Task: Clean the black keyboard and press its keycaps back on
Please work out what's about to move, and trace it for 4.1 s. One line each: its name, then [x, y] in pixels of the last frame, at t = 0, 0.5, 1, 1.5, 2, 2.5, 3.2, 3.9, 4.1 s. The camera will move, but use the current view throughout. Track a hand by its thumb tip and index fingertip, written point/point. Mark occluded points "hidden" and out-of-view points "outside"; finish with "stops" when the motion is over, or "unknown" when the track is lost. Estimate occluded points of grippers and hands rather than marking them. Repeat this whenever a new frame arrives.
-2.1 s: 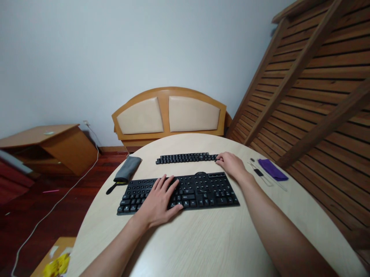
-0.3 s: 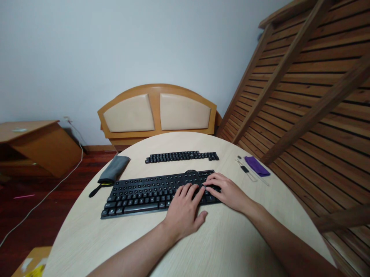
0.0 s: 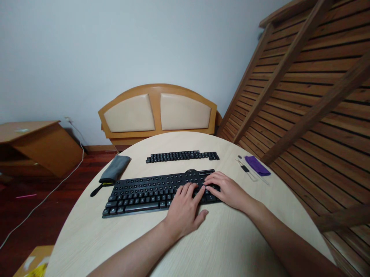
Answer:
small black keycap: [211, 158] [211, 158] [211, 158] [211, 158] [211, 158] [212, 161] [213, 167] [210, 185] [210, 185]
left hand: [208, 212]/[206, 188] [207, 211]/[206, 189] [206, 210]/[206, 189] [204, 207]/[205, 188] [204, 207]/[205, 188] [203, 208]/[205, 189] stops
right hand: [207, 187]/[204, 187] [207, 186]/[204, 188] [208, 188]/[204, 189] [219, 170]/[216, 163] [214, 164]/[211, 156] [214, 164]/[212, 161] [214, 168]/[214, 167] [212, 186]/[210, 187] [212, 185]/[210, 187]

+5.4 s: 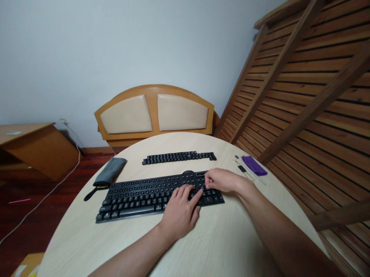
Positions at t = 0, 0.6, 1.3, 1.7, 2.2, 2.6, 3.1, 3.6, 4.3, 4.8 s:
small black keycap: [212, 158] [212, 159] [211, 162] [210, 165] [211, 184] [211, 186] [211, 186] hidden hidden [211, 185]
right hand: [209, 187]/[208, 189] [218, 161]/[214, 160] [213, 164]/[211, 162] [212, 166]/[209, 165] [214, 186]/[211, 185] [215, 187]/[211, 186] [217, 187]/[211, 187] [214, 189]/[210, 188] [212, 191]/[209, 188] [214, 167]/[215, 167]

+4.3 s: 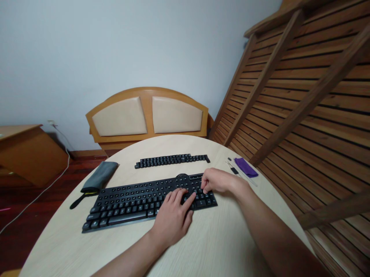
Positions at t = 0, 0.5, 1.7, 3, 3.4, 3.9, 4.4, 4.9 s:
long black keycap: [208, 160] [208, 160] [212, 171] [209, 182] [208, 183] stops
right hand: [205, 193]/[202, 191] [207, 169]/[208, 170] [217, 176]/[211, 168] [212, 191]/[205, 183] [212, 191]/[205, 184] [212, 190]/[204, 183] stops

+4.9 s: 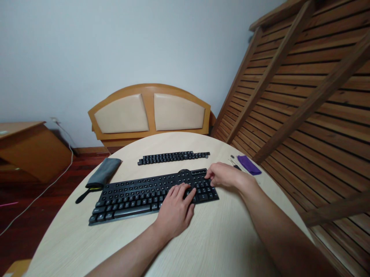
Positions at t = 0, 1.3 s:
right hand: [214, 185]/[206, 181] [208, 161]/[207, 158]

